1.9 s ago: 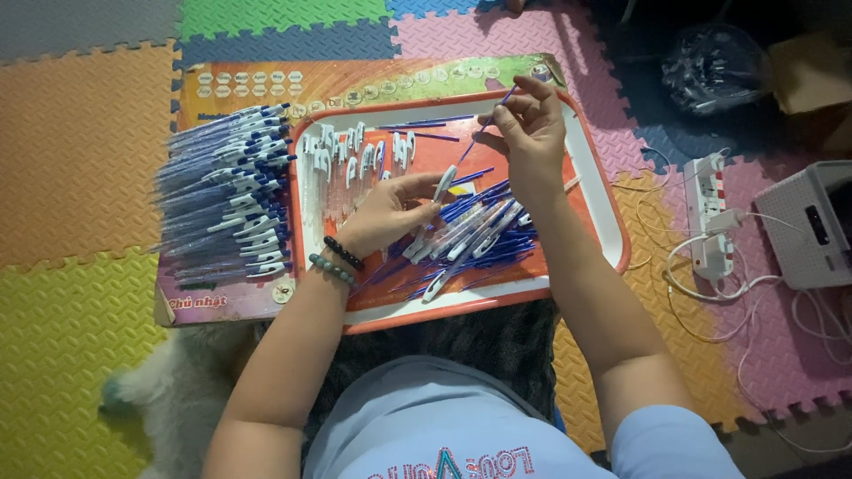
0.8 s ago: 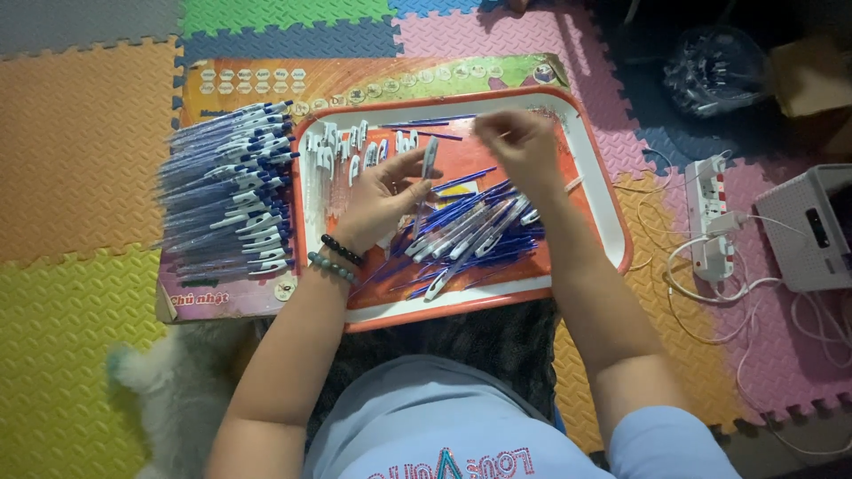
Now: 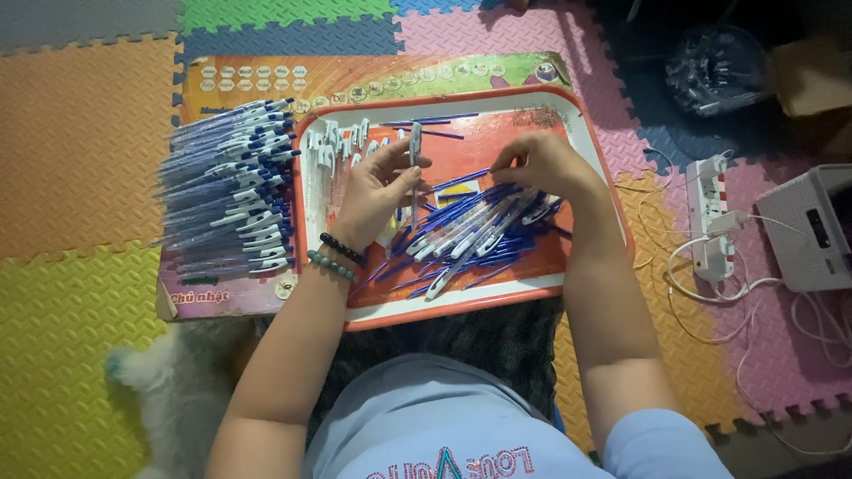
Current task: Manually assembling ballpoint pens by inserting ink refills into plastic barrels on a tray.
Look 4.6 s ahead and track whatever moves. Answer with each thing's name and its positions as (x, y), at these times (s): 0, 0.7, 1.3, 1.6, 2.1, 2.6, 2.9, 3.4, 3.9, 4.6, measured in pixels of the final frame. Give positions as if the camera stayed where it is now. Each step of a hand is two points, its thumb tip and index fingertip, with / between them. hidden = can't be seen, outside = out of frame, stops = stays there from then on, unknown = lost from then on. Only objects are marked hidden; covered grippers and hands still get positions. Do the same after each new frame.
clear pen barrel with white clip: (414, 165) (416, 172) (405, 166) (415, 172) (430, 189) (430, 192) (429, 191) (428, 186) (423, 177) (422, 174)
blue pen push-button top: hidden (438, 177) (435, 169) (444, 175) (479, 122) (470, 130) (465, 133) stops
left hand: (415, 167)/(415, 139) (421, 176)/(413, 145) (415, 169)/(403, 138) (427, 177)/(418, 142) (436, 192)/(437, 159) (437, 196)/(444, 164) (435, 194)/(442, 161) (435, 188)/(440, 161) (430, 180)/(435, 157) (429, 176)/(433, 157)
right hand: (497, 179)/(499, 172) (440, 178)/(437, 171) (441, 174)/(439, 166) (434, 179)/(436, 176) (478, 120)/(491, 98) (472, 126)/(486, 108) (468, 130)/(476, 111) (470, 132)/(468, 118) (477, 127)/(474, 118) (477, 126)/(475, 120)

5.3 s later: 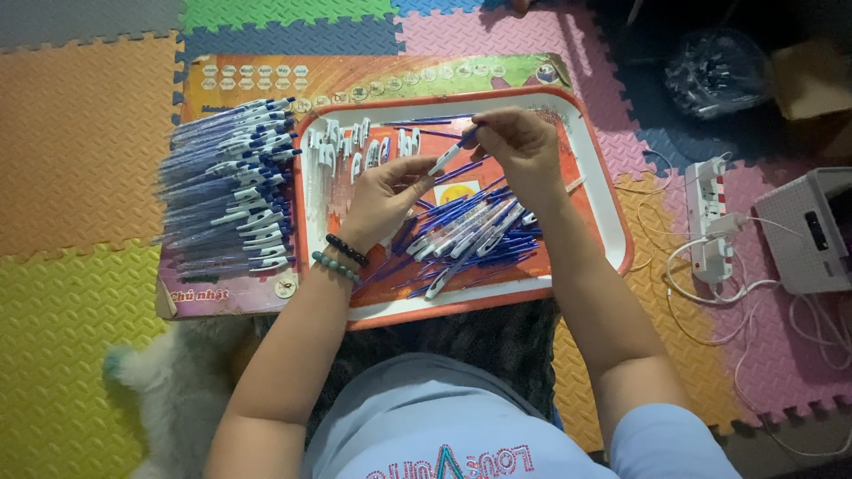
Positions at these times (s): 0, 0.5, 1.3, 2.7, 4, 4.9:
clear pen barrel with white clip: (427, 176) (425, 171) (424, 173) (429, 176) (430, 175) (216, 166)
left hand: (433, 178)/(437, 159) (435, 176)/(435, 153) (430, 175)/(435, 160) (432, 178)/(434, 162) (427, 182)/(434, 163) (197, 193)/(211, 158)
right hand: (481, 127)/(474, 118) (490, 126)/(479, 117) (477, 126)/(477, 119) (476, 126)/(470, 127) (472, 124)/(469, 132) (504, 109)/(504, 115)

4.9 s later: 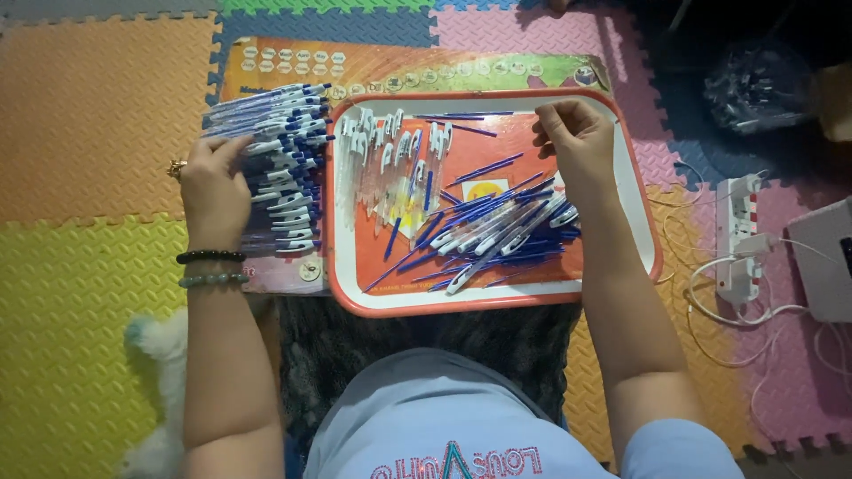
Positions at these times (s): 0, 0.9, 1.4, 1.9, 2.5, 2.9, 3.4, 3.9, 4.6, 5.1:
left hand: (233, 171)/(249, 138) (269, 163)/(274, 129) (364, 183)/(362, 165) (381, 175)/(373, 158) (444, 162)/(435, 131) (451, 168)/(444, 135) (454, 168)/(445, 140) (455, 171)/(443, 139) (458, 174)/(444, 144) (452, 165)/(441, 141)
right hand: (542, 107)/(541, 114) (587, 140)/(595, 135) (591, 153)/(595, 152) (584, 153)/(586, 152) (565, 137)/(560, 130) (545, 134)/(538, 122) (490, 149)/(491, 132) (471, 159)/(475, 145) (465, 161)/(463, 152) (468, 168)/(458, 167)

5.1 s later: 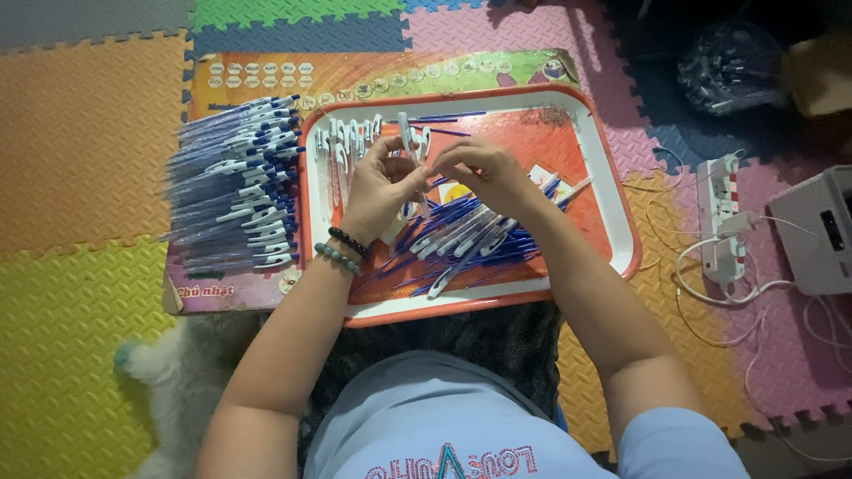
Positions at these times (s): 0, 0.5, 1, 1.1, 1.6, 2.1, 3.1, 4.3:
clear pen barrel with white clip: (411, 154) (407, 149) (410, 151) (412, 153) (413, 153) (412, 154) (405, 149) (438, 182)
left hand: (426, 168)/(414, 144) (422, 161)/(408, 138) (426, 167)/(411, 137) (428, 168)/(415, 139) (430, 165)/(419, 139) (428, 164)/(420, 140) (424, 159)/(410, 136) (440, 199)/(446, 169)
right hand: (442, 169)/(432, 170) (441, 175)/(440, 151) (447, 161)/(443, 158) (446, 157)/(443, 162) (444, 163)/(442, 170) (443, 166)/(444, 173) (461, 158)/(467, 146) (460, 140)/(460, 135)

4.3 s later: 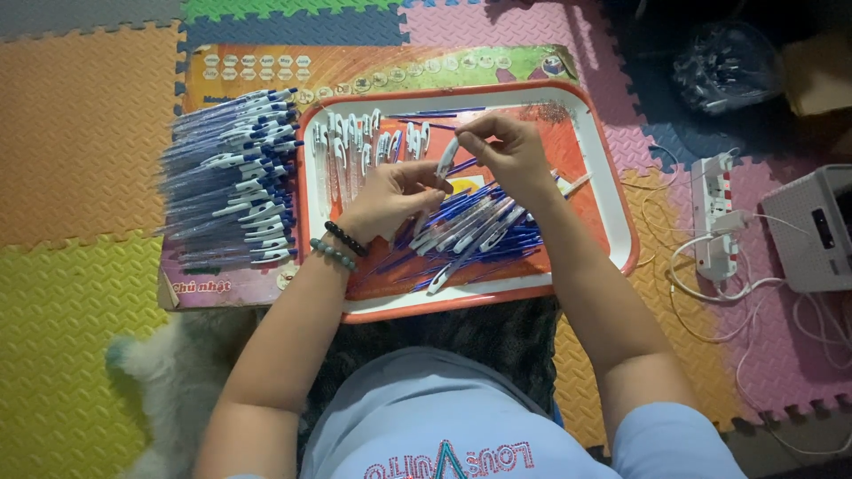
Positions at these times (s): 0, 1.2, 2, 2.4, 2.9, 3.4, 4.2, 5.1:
clear pen barrel with white clip: (437, 178) (413, 158) (425, 170) (432, 178) (432, 181) (409, 150) (412, 160) (429, 187)
blue ink refill: hidden (470, 168) (485, 123) (489, 118) (457, 152) hidden hidden hidden
left hand: (438, 196)/(445, 166) (422, 171)/(417, 139) (433, 188)/(437, 153) (434, 196)/(442, 166) (435, 199)/(445, 170) (416, 164)/(415, 132) (423, 177)/(408, 106) (437, 186)/(438, 153)
right hand: (459, 136)/(459, 131) (483, 175)/(489, 169) (521, 97)/(525, 84) (530, 90)/(534, 71) (481, 120)/(487, 106) (452, 195)/(455, 187) (468, 142)/(460, 115) (481, 114)/(483, 101)

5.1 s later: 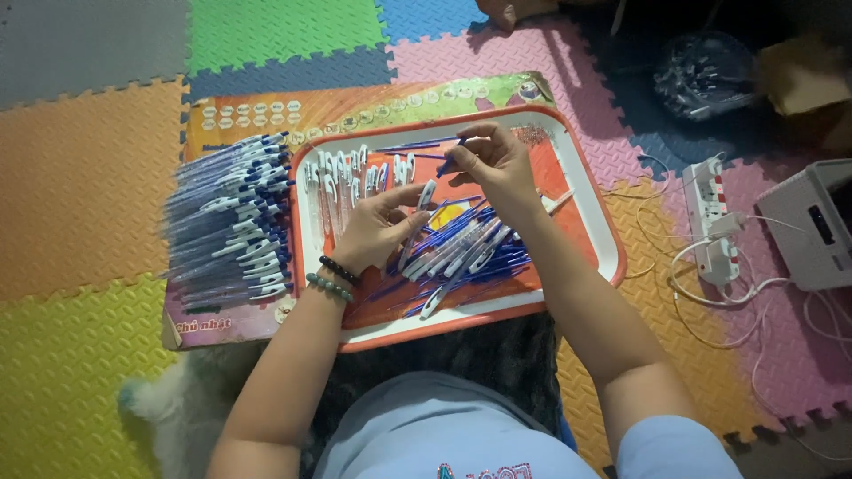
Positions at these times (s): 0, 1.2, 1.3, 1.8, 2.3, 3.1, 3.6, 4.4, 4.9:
clear pen barrel with white clip: (417, 217) (420, 206) (419, 206) (416, 204) (414, 200) (383, 191) (240, 306) (246, 301) hidden
blue pen push-button top: (451, 157) (451, 160) (450, 160) (447, 164) (445, 165) (421, 171) (292, 284) hidden hidden
left hand: (424, 215)/(423, 184) (419, 215)/(423, 191) (420, 214)/(423, 191) (419, 211)/(419, 186) (415, 210)/(419, 187) (378, 199)/(395, 176) (224, 325)/(242, 306) (254, 315)/(261, 294) (337, 227)/(331, 207)
right hand: (459, 146)/(460, 134) (456, 153)/(457, 142) (455, 154)/(457, 142) (455, 156)/(445, 153) (447, 163)/(443, 165) (462, 153)/(459, 148) (456, 153)/(454, 148) (435, 217)/(438, 208) (525, 139)/(518, 131)

